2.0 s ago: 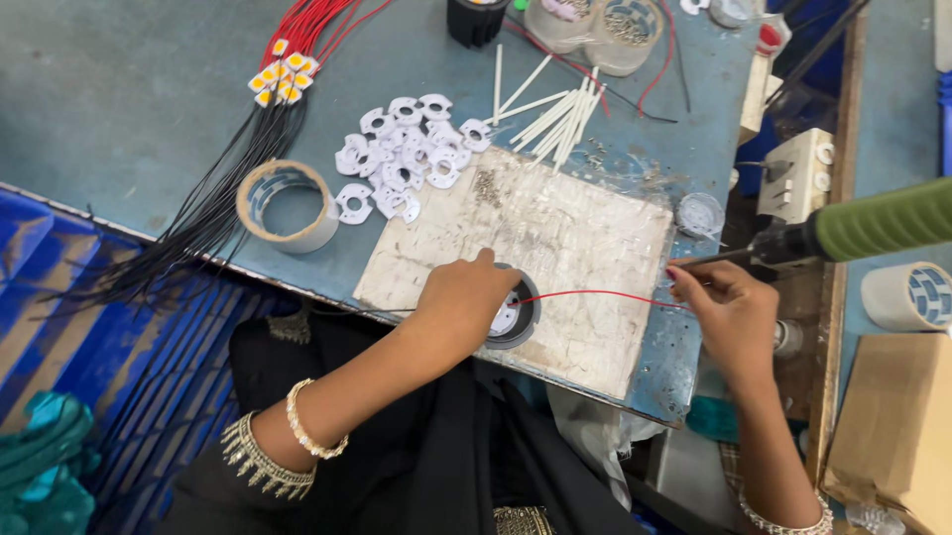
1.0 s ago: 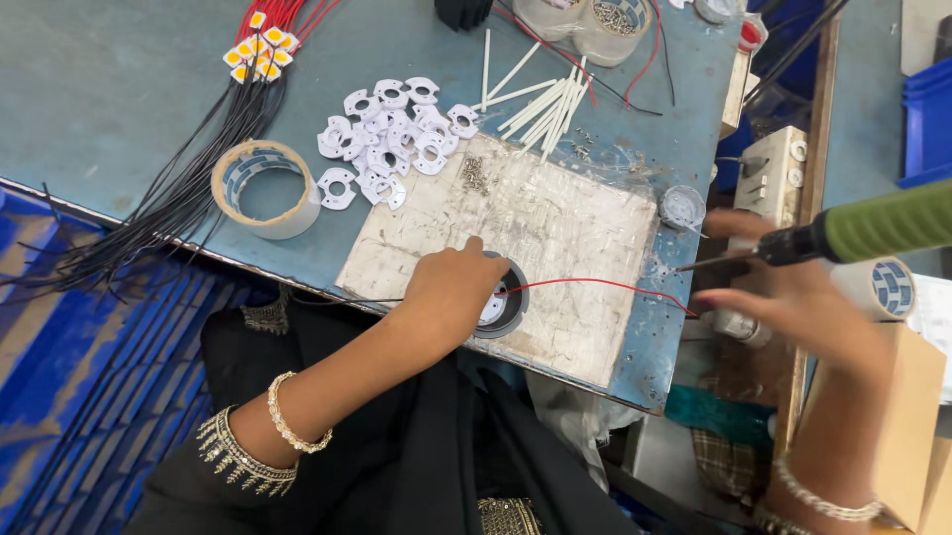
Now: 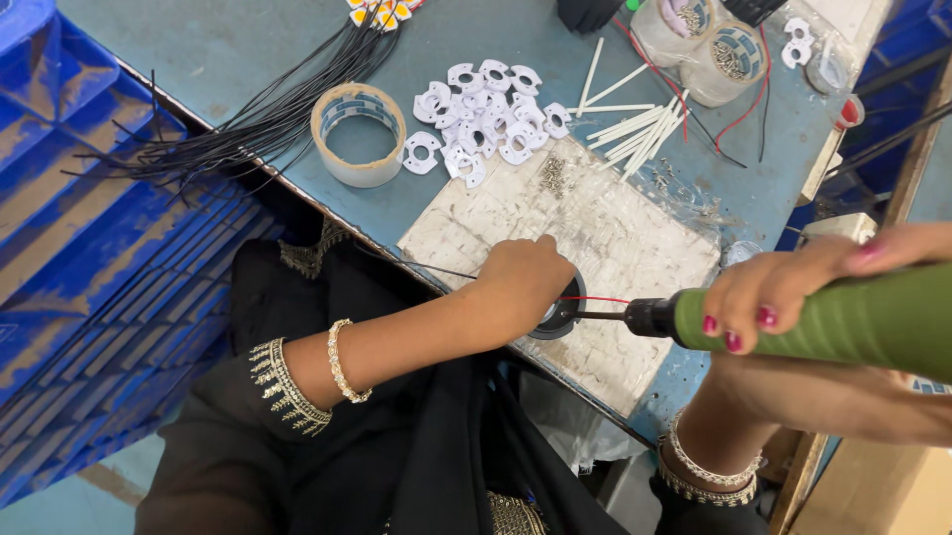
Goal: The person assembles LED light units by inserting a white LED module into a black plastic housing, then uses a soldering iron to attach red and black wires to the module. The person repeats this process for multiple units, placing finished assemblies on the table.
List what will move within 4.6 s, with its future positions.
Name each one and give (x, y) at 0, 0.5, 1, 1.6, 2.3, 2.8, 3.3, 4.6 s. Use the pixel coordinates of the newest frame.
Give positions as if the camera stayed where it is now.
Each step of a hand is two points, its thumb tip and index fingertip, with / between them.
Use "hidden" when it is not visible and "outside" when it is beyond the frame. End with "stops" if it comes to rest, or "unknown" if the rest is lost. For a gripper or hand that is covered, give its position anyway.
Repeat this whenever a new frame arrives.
black housing with wired LED module: (561, 306) (557, 307) (556, 312) (542, 321) (538, 314) stops
green electric screwdriver: (796, 318) (771, 311) (759, 315) (824, 340) (810, 354) (804, 338) (799, 344) (765, 279)
left hand: (536, 295)/(544, 285) (537, 303)/(541, 288) (538, 307)/(541, 293) (524, 319)/(544, 292) (567, 189)/(571, 187) (580, 278)/(582, 267) (560, 362)/(557, 345) (530, 325)/(526, 313)
right hand: outside/(852, 269) (940, 430)/(766, 292) (893, 438)/(741, 272) outside/(912, 323) outside/(889, 353) outside/(873, 360) (928, 380)/(891, 370) (883, 306)/(833, 308)

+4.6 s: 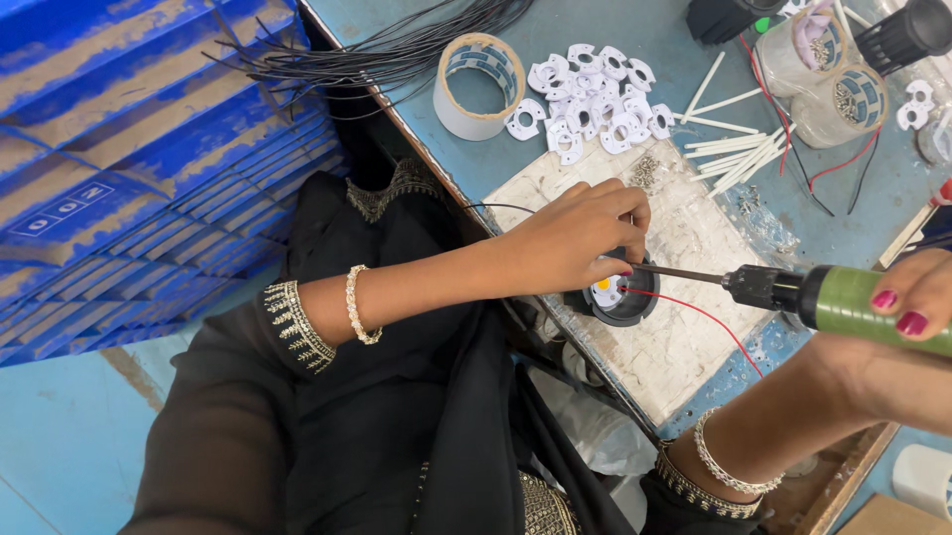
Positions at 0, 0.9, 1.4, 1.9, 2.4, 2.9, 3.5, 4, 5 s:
green electric screwdriver: (855, 302) (811, 267) (794, 256) (795, 253) (796, 252) (816, 243) (840, 322) (832, 317) (830, 327)
left hand: (624, 283)/(624, 270) (571, 322)/(586, 217) (559, 306)/(616, 229) (574, 312)/(634, 249) (579, 313)/(634, 252) (578, 318)/(635, 258) (587, 323)/(635, 256) (595, 317)/(639, 257) (607, 324)/(655, 259)
right hand: outside/(931, 337) outside/(883, 253) outside/(852, 233) outside/(821, 233) outside/(828, 223) outside/(828, 231) outside/(899, 310) outside/(894, 299) (937, 327)/(927, 285)

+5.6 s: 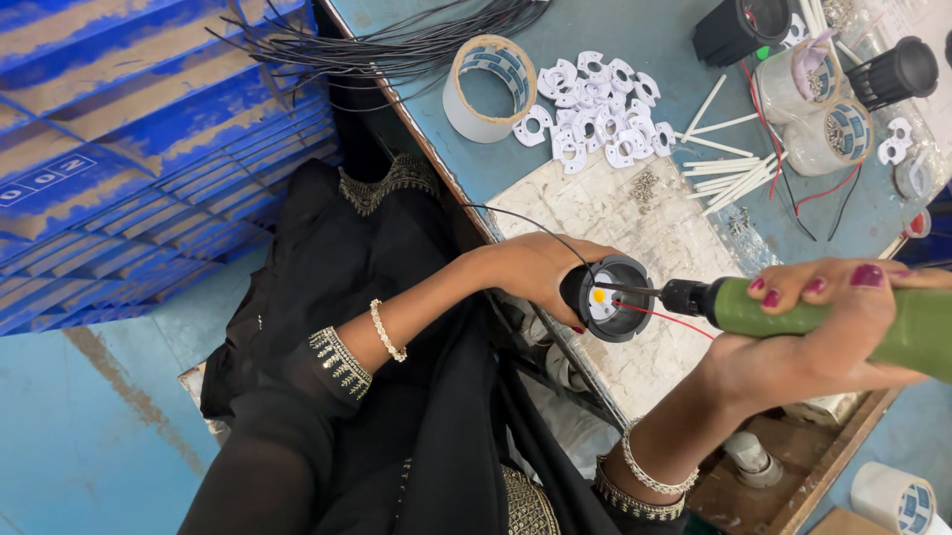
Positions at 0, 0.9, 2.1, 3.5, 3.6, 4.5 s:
black housing with wired LED module: (610, 297) (614, 283) (626, 257) (598, 254) (597, 256) (598, 262)
green electric screwdriver: (815, 315) (795, 287) outside stops
left hand: (581, 336)/(632, 273) (586, 324)/(641, 258) (608, 314)/(640, 206) (572, 260)/(595, 203) (572, 263)/(596, 205) (582, 286)/(599, 220)
right hand: (869, 282)/(894, 286) (821, 321)/(846, 280) (910, 404)/outside (652, 333)/(637, 358) (647, 335)/(633, 357) (637, 320)/(630, 340)

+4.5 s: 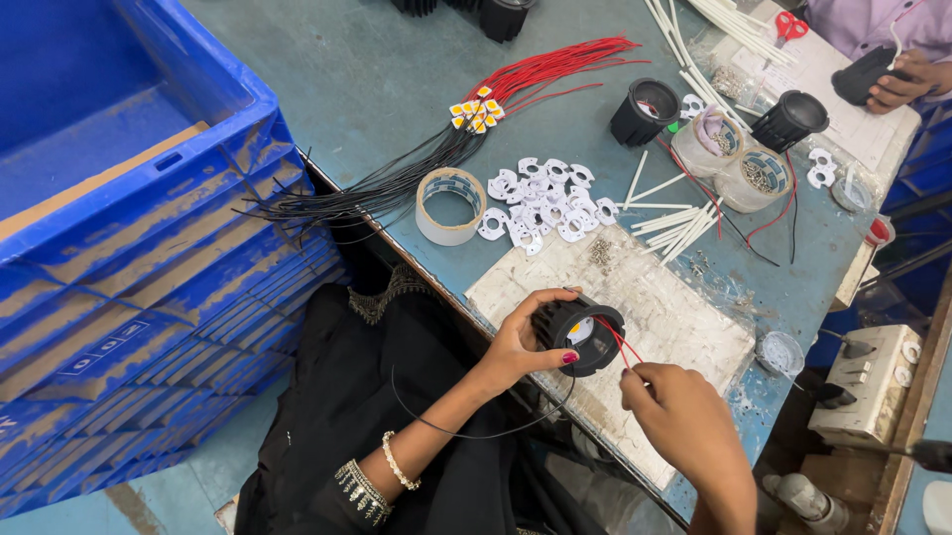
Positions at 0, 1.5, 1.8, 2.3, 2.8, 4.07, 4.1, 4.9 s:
black housing with wired LED module: (580, 334) (572, 311) (570, 348) (593, 413) (607, 401) (572, 328) (572, 328) (566, 321)
left hand: (571, 358)/(573, 298) (543, 316)/(560, 259) (539, 288)/(554, 269) (470, 173)/(467, 146) (434, 139)/(434, 119) (541, 328)/(537, 292) (543, 330)/(539, 292) (529, 323)/(522, 288)
right hand: (629, 379)/(631, 400) (607, 353)/(640, 299) (598, 370)/(595, 312) (631, 409)/(586, 368) (650, 398)/(608, 353) (853, 406)/(805, 405) (871, 417)/(816, 416) (607, 368)/(612, 374)

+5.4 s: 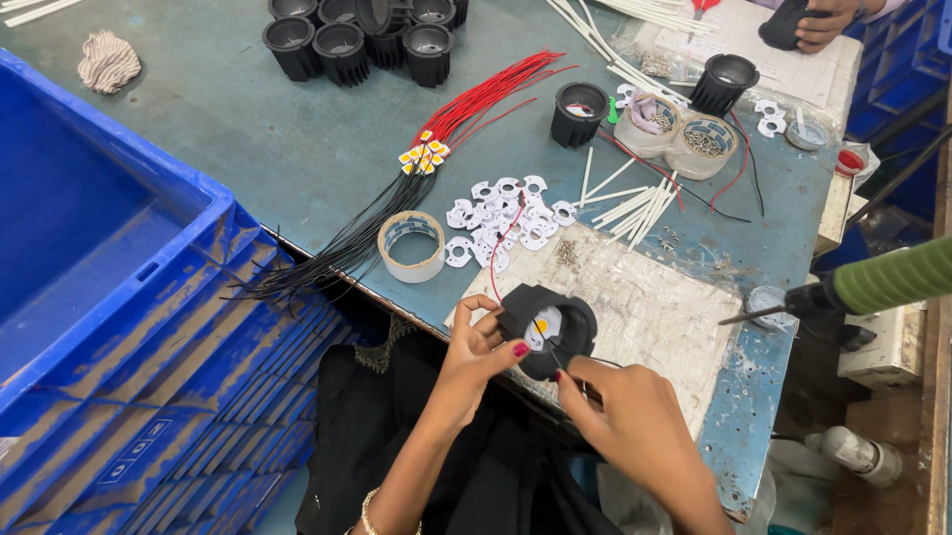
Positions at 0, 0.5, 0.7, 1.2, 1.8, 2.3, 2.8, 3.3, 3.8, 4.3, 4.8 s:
black housing with wired LED module: (549, 330) (563, 337) (561, 345) (565, 380) (475, 388) (464, 383) (473, 395) (472, 394) (471, 399) (469, 401) (479, 397)
left hand: (524, 348)/(500, 305) (557, 385)/(534, 300) (552, 386)/(536, 311) (538, 416)/(539, 335) (439, 357)/(493, 341) (443, 353)/(480, 335) (469, 421)/(485, 341) (460, 407)/(479, 333) (459, 401)/(473, 338) (454, 387)/(472, 346) (462, 397)/(478, 342)
right hand: (564, 380)/(571, 381) (567, 368)/(575, 363) (567, 379)/(571, 371) (593, 326)/(572, 330) (676, 263)/(668, 265) (532, 322)/(509, 327) (544, 334)/(535, 336) (549, 322)/(545, 330) (548, 320)/(548, 336) stops

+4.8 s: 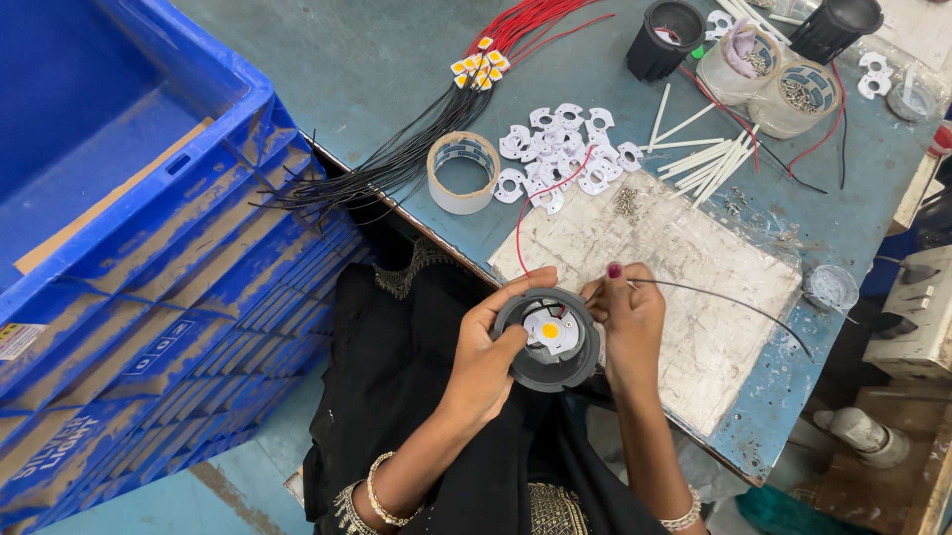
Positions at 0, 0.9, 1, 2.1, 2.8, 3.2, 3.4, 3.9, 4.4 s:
black housing with wired LED module: (546, 339) (583, 374) (584, 378) (622, 344) (623, 318) (637, 265) (645, 257) (634, 272) (612, 270)
left hand: (527, 337)/(551, 284) (565, 359)/(544, 233) (565, 366)/(542, 236) (614, 360)/(612, 282) (592, 339)/(622, 308) (611, 320)/(642, 279) (662, 296)/(669, 284) (655, 257)/(663, 252) (629, 221)/(641, 217)
right hand: (616, 270)/(605, 286) (611, 293)/(583, 290) (611, 299)/(581, 302) (713, 276)/(708, 264) (722, 234)/(717, 228) (691, 284)/(684, 278) (686, 275)/(675, 269) (700, 190)/(681, 188) (584, 306)/(626, 236)

